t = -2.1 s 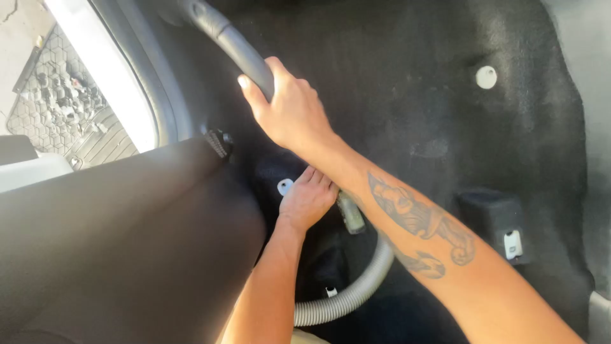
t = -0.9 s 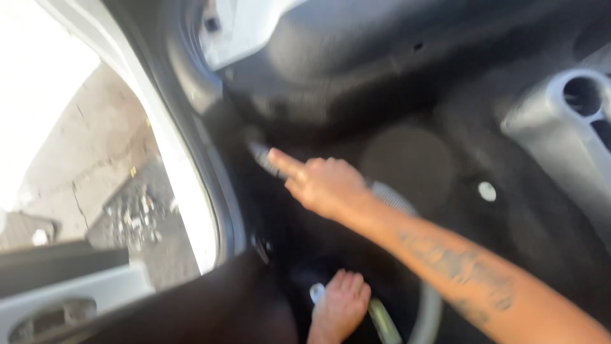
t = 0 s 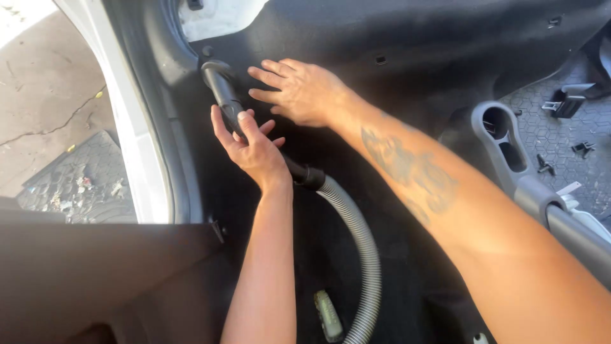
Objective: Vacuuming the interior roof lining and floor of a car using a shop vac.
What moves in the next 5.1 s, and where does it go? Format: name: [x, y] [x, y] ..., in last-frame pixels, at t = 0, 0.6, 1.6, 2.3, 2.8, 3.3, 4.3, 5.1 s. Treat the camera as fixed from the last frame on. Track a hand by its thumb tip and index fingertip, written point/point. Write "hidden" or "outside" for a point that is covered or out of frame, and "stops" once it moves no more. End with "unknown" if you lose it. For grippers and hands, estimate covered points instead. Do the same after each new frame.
black vacuum nozzle with gray ribbed hose: [263, 145] [258, 152] [260, 167] [254, 147] [256, 155] [284, 178] [315, 155] [284, 138]
left hand: [239, 114]/[211, 110] [236, 120]/[219, 115] [244, 138]/[229, 135] [239, 116]/[222, 113] [242, 120]/[223, 113] [274, 153]/[254, 150] [321, 147]/[297, 132] [254, 116]/[225, 113]
right hand: [273, 110]/[252, 92] [292, 121]/[256, 82] [297, 115]/[256, 83] [300, 115]/[259, 82] [300, 115]/[260, 80] [298, 105]/[269, 80] [294, 117]/[269, 63] [283, 110]/[262, 63]

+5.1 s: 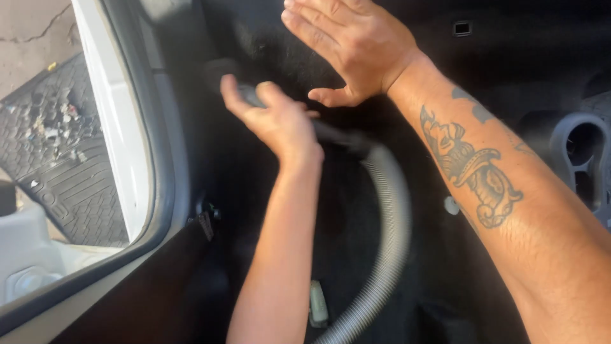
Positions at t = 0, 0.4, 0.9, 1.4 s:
black vacuum nozzle with gray ribbed hose: [301, 122] [325, 128] [292, 124] [313, 156]
left hand: [266, 89]/[228, 76] [286, 90]/[248, 80] [252, 90]/[214, 81] [281, 111]/[252, 94]
right hand: [305, 90]/[286, 14] [304, 89]/[288, 17] [316, 78]/[286, 24] [320, 77]/[285, 25]

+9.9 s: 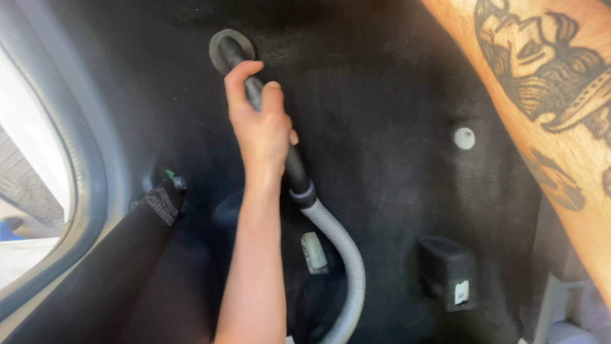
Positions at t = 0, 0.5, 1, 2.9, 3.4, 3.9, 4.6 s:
black vacuum nozzle with gray ribbed hose: [271, 122] [343, 120] [269, 121] [294, 223] [313, 197] [314, 169] [337, 189]
left hand: [272, 92]/[257, 63] [359, 89]/[358, 57] [245, 170]/[215, 139] [297, 203]/[279, 177] [316, 183]/[302, 150] [313, 169]/[300, 139] [346, 177]/[329, 143]

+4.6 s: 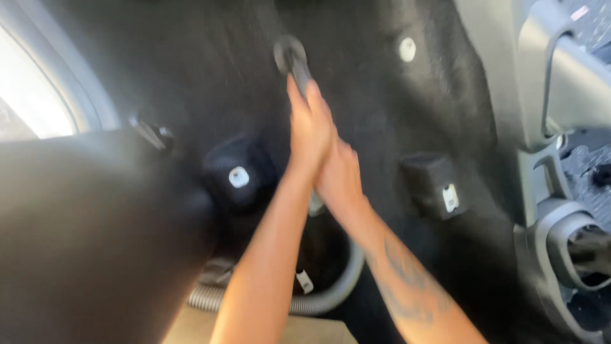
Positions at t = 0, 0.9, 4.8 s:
black vacuum nozzle with gray ribbed hose: [311, 109] [344, 101] [296, 179]
left hand: [312, 89]/[296, 75] [345, 80]/[324, 69] [291, 164]/[269, 156]
right hand: [308, 154]/[321, 126] [334, 147]/[353, 111] [294, 231]/[302, 184]

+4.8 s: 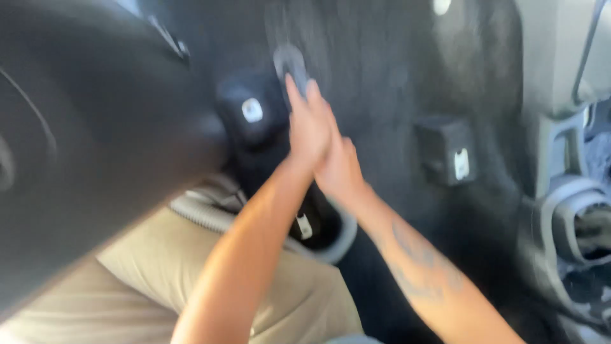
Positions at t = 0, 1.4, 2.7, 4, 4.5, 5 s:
black vacuum nozzle with gray ribbed hose: [308, 115] [313, 210] [282, 233] [261, 212] [286, 177] [277, 193]
left hand: [305, 99]/[283, 92] [309, 198]/[311, 203] [290, 203]/[273, 214] [270, 185]/[261, 163] [280, 172]/[270, 147] [305, 165]/[295, 142]
right hand: [301, 164]/[315, 117] [322, 254]/[324, 204] [264, 282]/[296, 232] [273, 247]/[273, 223] [260, 214]/[269, 192] [283, 205]/[296, 186]

